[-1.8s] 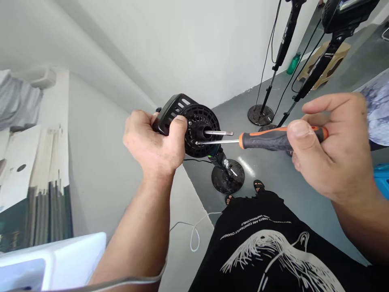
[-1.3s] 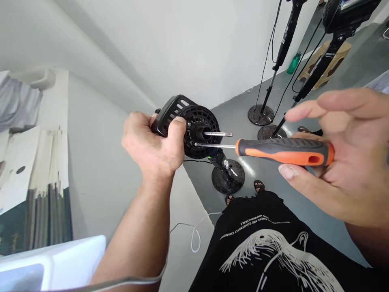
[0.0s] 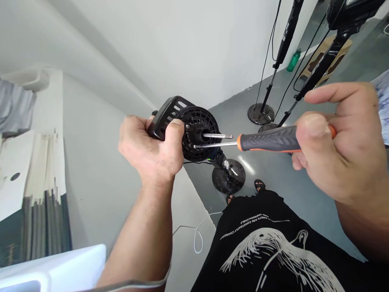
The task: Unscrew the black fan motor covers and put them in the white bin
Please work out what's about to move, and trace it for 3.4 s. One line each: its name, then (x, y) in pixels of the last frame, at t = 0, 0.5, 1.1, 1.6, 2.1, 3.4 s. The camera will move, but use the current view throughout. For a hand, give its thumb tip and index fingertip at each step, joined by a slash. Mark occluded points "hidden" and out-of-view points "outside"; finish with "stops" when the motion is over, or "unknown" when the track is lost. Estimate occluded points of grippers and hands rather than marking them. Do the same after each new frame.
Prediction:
right hand: (282, 137)/(316, 111) (272, 158)/(296, 114) (279, 139)/(290, 108) (269, 157)/(278, 120) (278, 132)/(296, 114) (274, 158)/(273, 133)

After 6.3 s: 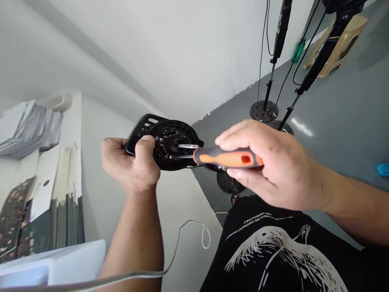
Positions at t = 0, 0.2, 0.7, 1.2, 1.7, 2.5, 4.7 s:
orange and black screwdriver: (219, 157) (220, 152) (224, 159) (222, 158) (220, 153) (221, 146) hidden
black fan motor head with round cover: (168, 144) (170, 146) (170, 147) (170, 143) (170, 142) (169, 143) (153, 142)
left hand: (149, 142)/(133, 150) (149, 142)/(133, 148) (151, 142)/(134, 150) (151, 139)/(136, 146) (154, 137)/(136, 143) (153, 140)/(133, 147) outside
right hand: (234, 156)/(223, 150) (229, 155)/(238, 138) (242, 166)/(229, 141) (243, 162)/(229, 152) (235, 156)/(233, 146) (227, 149)/(255, 147) unknown

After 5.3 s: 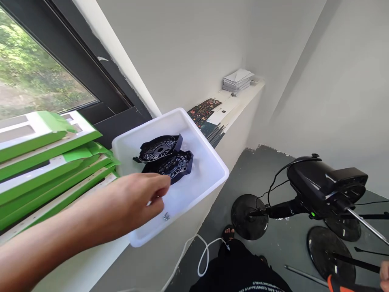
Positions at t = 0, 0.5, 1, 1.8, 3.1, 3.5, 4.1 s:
orange and black screwdriver: hidden outside (351, 280) (352, 285) hidden hidden outside
small silver screw: hidden hidden hidden hidden outside outside (385, 289)
left hand: (155, 197)/(151, 207) (296, 269)/(292, 263) (329, 270)/(326, 275) (321, 282)/(311, 290) outside outside (388, 291)/outside

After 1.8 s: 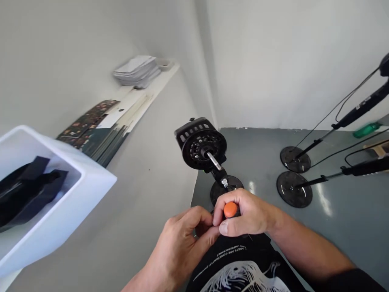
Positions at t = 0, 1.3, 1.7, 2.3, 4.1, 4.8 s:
orange and black screwdriver: (230, 211) hidden hidden (317, 196) (273, 190) (274, 189)
small silver screw: hidden (226, 207) (229, 210) (225, 205) (228, 153) (246, 155)
black fan motor head with round cover: (202, 145) (202, 145) (202, 145) (202, 145) (184, 144) (186, 144)
left hand: (216, 221)/(207, 233) (232, 208)/(223, 214) (235, 210)/(226, 216) (228, 205)/(224, 210) (194, 122)/(199, 123) unknown

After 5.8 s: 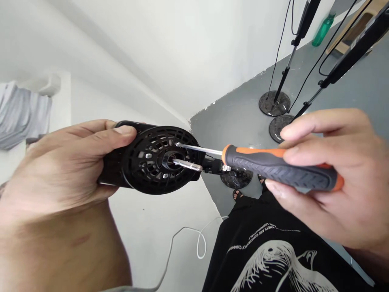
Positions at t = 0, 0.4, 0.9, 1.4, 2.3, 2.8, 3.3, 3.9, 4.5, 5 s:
orange and black screwdriver: (260, 161) (257, 146) (266, 136) (259, 138) (258, 134) (258, 132) (259, 135) (256, 132) (254, 125) (254, 140)
black fan motor head with round cover: (156, 159) (165, 158) (172, 158) (169, 160) (172, 161) (169, 158) (170, 160) (171, 160) (170, 160) (168, 159)
left hand: (138, 134)/(141, 129) (145, 129)/(135, 132) (153, 129)/(146, 138) (154, 128)/(145, 137) (156, 129)/(151, 137) (153, 129)/(144, 139) (154, 131)/(148, 139) stops
right hand: (272, 174)/(285, 171) (285, 157)/(299, 110) (295, 133)/(311, 117) (293, 126)/(316, 91) (291, 122)/(306, 92) (291, 128)/(311, 92) (283, 133)/(308, 77) (290, 126)/(306, 80) (284, 110)/(303, 77) (279, 141)/(296, 88)

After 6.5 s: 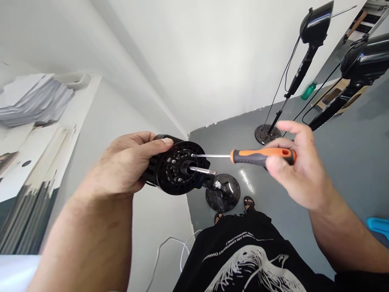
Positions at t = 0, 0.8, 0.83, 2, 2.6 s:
orange and black screwdriver: (246, 157) (243, 156) (243, 155) (244, 147) (242, 149)
small silver screw: (193, 155) (193, 152) (194, 151) (195, 149) (192, 147)
right hand: (261, 158)/(275, 130) (256, 163)/(270, 126) (255, 166)/(271, 125) (259, 146)/(270, 127) (255, 159)/(260, 133)

